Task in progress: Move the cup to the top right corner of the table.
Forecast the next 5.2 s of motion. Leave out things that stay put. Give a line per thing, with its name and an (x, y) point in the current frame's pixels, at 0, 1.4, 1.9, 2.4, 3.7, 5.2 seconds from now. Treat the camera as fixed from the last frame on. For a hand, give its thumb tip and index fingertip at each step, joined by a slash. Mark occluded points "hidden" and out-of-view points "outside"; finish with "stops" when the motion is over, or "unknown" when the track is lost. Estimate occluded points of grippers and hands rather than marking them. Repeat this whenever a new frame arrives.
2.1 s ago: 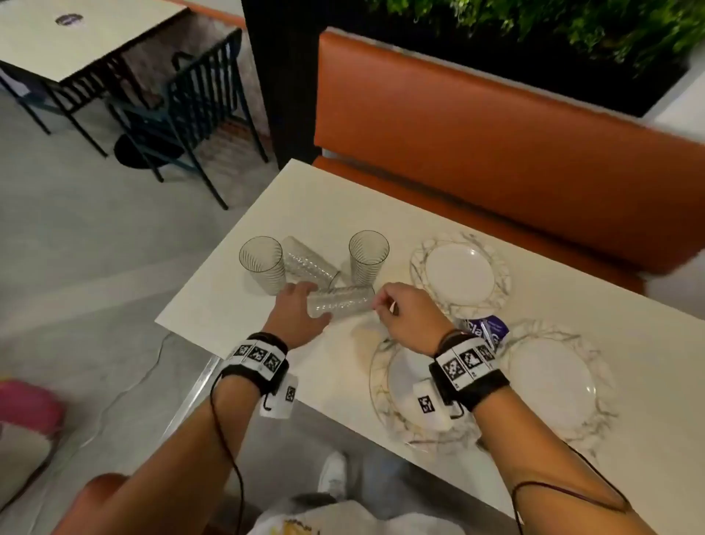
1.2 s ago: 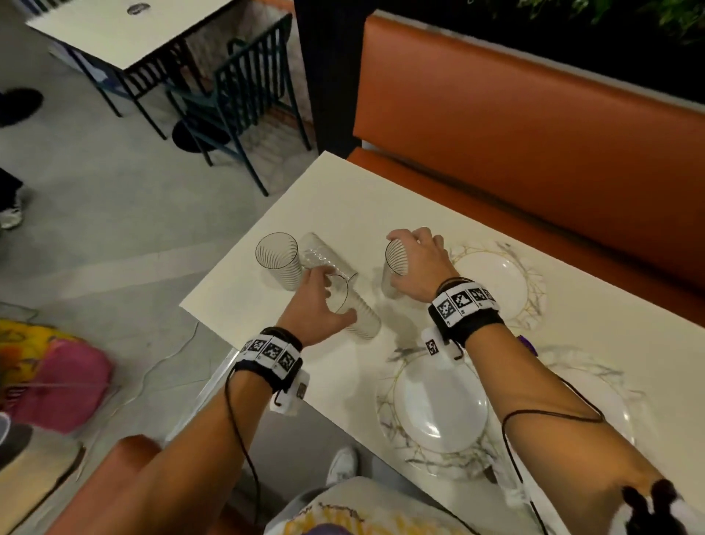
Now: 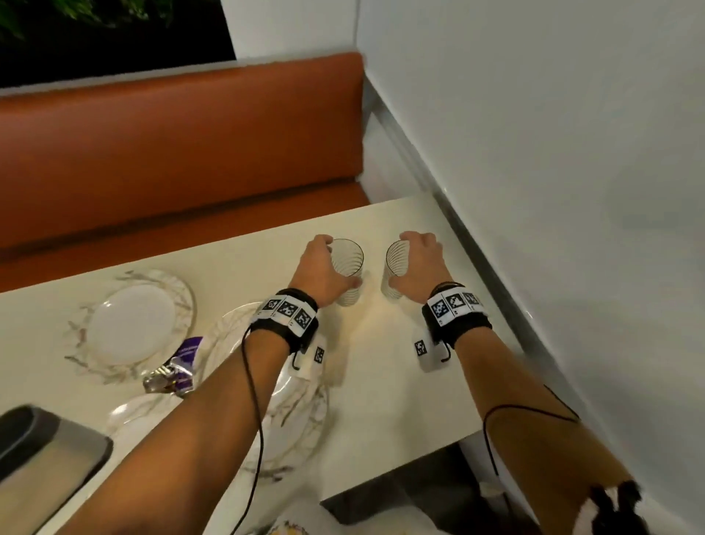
clear ribbed cup: (346, 268) (399, 217) (393, 219) stops
clear ribbed cup: (397, 267) (432, 203) stops
clear ribbed cup: outside outside outside outside outside (385, 262)
clear ribbed cup: outside outside outside outside outside (427, 264)
left hand: (361, 282)/(330, 241) (411, 243)/(375, 195) (260, 307)/(263, 302) outside outside (406, 274)/(372, 232)
right hand: (391, 279)/(404, 239) (435, 211)/(442, 177) (294, 282)/(284, 279) outside outside (423, 271)/(448, 236)

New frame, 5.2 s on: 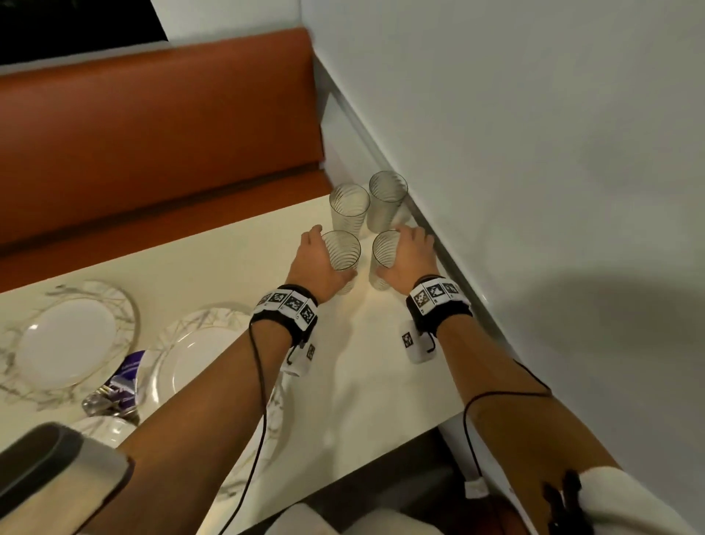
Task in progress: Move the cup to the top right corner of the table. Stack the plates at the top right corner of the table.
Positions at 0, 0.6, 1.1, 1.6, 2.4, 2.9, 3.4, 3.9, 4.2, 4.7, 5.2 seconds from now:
clear ribbed cup: (342, 257) (364, 242) (347, 248) (372, 242) stops
clear ribbed cup: (386, 257) (397, 232) (382, 235) (412, 232) stops
large marble-patterned plate: (198, 364) (198, 364) (198, 364) (198, 364) (208, 372) (112, 363) outside outside outside outside hidden
large marble-patterned plate: (101, 434) (101, 434) (101, 434) (101, 434) (101, 434) (101, 434) (101, 434) (110, 487) (87, 482) (79, 398) (71, 402)
left hand: (356, 273)/(319, 230) (382, 257)/(345, 224) (349, 283)/(310, 236) (219, 322)/(222, 314) (75, 416)/(83, 406) (30, 393)/(64, 392) outside outside outside outside outside
right hand: (374, 269)/(400, 229) (391, 242)/(413, 206) (380, 254)/(394, 204) (295, 294)/(289, 271) (262, 337)/(271, 328) (180, 305)/(177, 291) (99, 377)/(100, 389) (124, 447)/(139, 418) (98, 426)/(102, 437) (74, 338)/(91, 352) (123, 363)/(141, 347)

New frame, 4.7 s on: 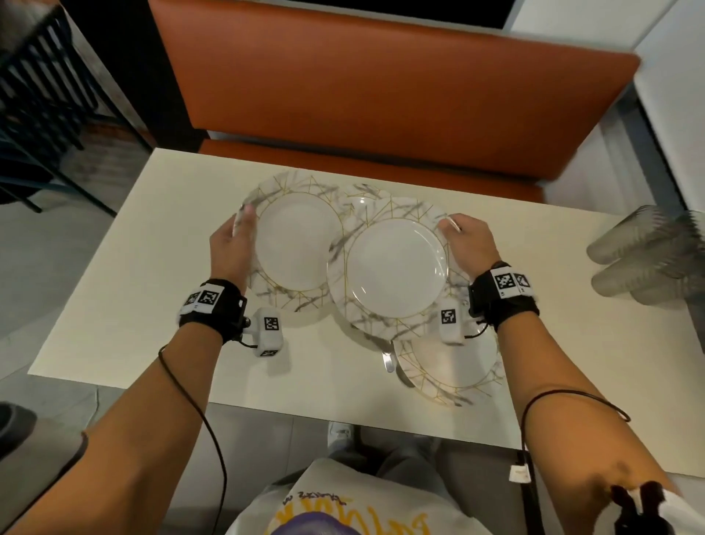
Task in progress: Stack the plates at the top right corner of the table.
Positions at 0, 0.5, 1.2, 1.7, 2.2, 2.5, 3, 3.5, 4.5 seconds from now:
large marble-patterned plate: (397, 267) (379, 267) (412, 277) (400, 254) (420, 264) (393, 261) hidden hidden hidden
marble-patterned plate: (455, 359) (455, 359) (455, 359) (483, 333) (520, 296) (460, 283) (409, 263) (329, 242) (288, 233)
small marble-patterned plate: (361, 199) (361, 199) (361, 199) (361, 199) (361, 199) (361, 199) (361, 199) (361, 199) (400, 187)
left hand: (252, 209)/(264, 207) (319, 242)/(338, 239) (373, 250)/(342, 244) (362, 227)/(329, 222) (387, 228)/(366, 215) (379, 245)/(361, 240) (359, 233)/(347, 238) (290, 232)/(261, 229) (252, 220)/(233, 215)
right hand: (444, 222)/(440, 238) (440, 259)/(441, 255) (492, 335)/(515, 331) (528, 318)/(523, 323) (576, 266)/(564, 265) (519, 276)/(510, 280) (470, 261)/(458, 270) (405, 224)/(397, 230) (447, 159)/(440, 168)

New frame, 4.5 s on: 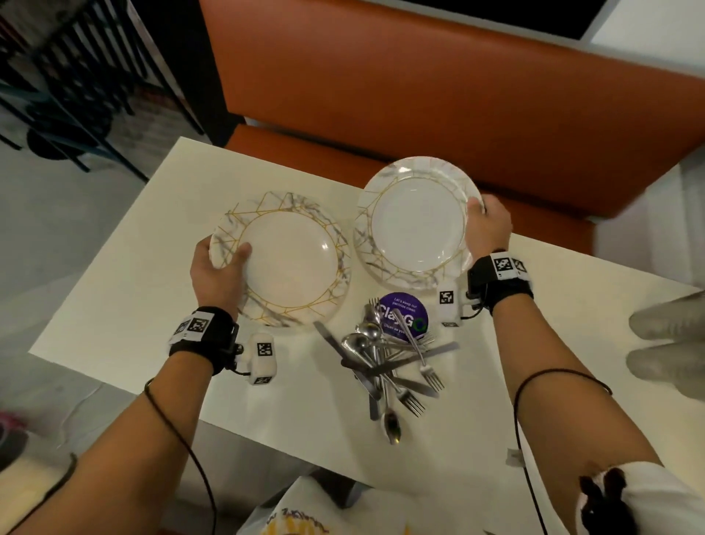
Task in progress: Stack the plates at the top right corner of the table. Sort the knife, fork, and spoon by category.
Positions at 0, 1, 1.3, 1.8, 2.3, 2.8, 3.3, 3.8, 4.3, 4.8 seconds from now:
small marble-patterned plate: (418, 224) (364, 326) (381, 341) (506, 401) (614, 446) (653, 458) stops
silver table knife: hidden hidden hidden hidden (431, 367) (431, 367) (431, 367) (431, 367) (398, 363) (388, 364)
left hand: (248, 244)/(229, 235) (301, 274)/(313, 273) (326, 280)/(330, 277) (473, 349)/(453, 325) (575, 397)/(549, 369) (622, 413)/(592, 382) (583, 394)/(567, 388) (418, 352)/(418, 352) (380, 373)/(372, 363) (362, 346)/(361, 349)
right hand: (476, 201)/(467, 208) (440, 298)/(427, 290) (446, 318)/(439, 316) (547, 407)/(567, 397) (648, 460)/(672, 455) (694, 476)/outside (687, 462)/(689, 444) (477, 382)/(466, 375) (413, 365)/(401, 359) (410, 363)/(408, 359)

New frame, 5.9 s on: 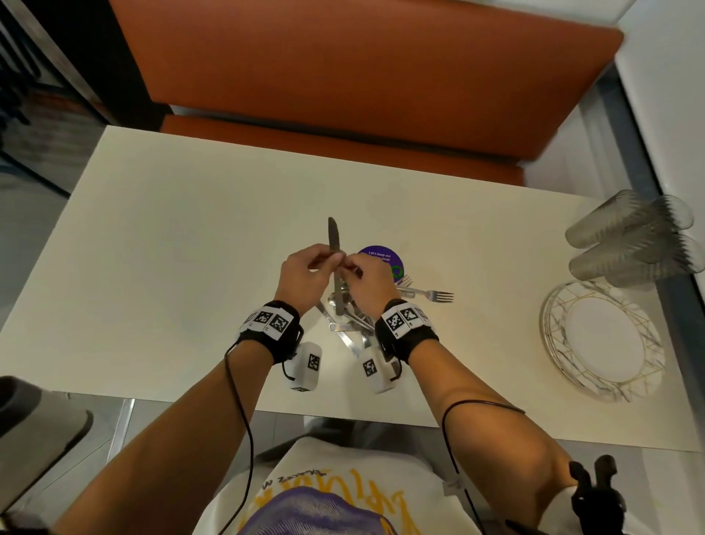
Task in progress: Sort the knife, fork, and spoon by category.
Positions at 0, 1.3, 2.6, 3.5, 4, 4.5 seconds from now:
silver table knife: (336, 263) (262, 297) (262, 276) (318, 292) (329, 290) (336, 288)
silver table knife: (336, 325) (304, 303) (308, 250) (320, 285) (332, 286) (338, 285)
left hand: (338, 256)/(340, 256) (257, 296)/(272, 287) (262, 271)/(277, 272) (318, 277)/(338, 282) (326, 286)/(348, 297) (332, 298)/(339, 308)
right hand: (342, 267)/(339, 268) (313, 292)/(322, 297) (311, 236)/(313, 235) (340, 251)/(341, 244) (350, 245)/(347, 248) (402, 301)/(389, 298)

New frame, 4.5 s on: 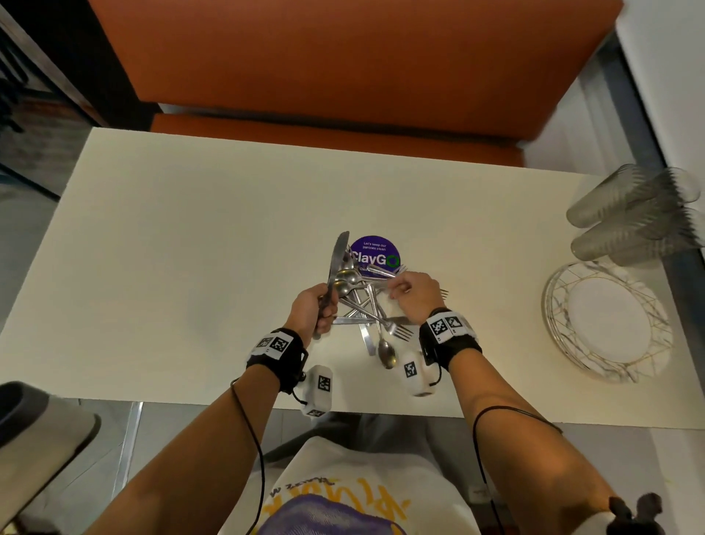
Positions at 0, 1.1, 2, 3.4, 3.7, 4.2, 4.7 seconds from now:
silver table knife: (331, 281) (340, 271) (365, 244) (357, 246) (335, 243) (300, 256) (288, 269)
silver table knife: (332, 278) (342, 269) (365, 244) (357, 246) (335, 243) (300, 256) (288, 269)
silver table knife: (369, 320) (417, 287) (375, 234) (360, 237) (337, 233) (298, 249) (282, 263)
left hand: (327, 291)/(334, 301) (340, 280)/(349, 292) (358, 249)/(373, 263) (351, 251)/(362, 268) (325, 252)/(332, 269) (295, 258)/(305, 278) (286, 273)/(294, 291)
right hand: (399, 291)/(386, 289) (433, 274)/(433, 264) (377, 202)/(389, 209) (377, 204)/(377, 197) (357, 200)/(357, 192) (358, 294)/(360, 298) (349, 299)/(353, 298)

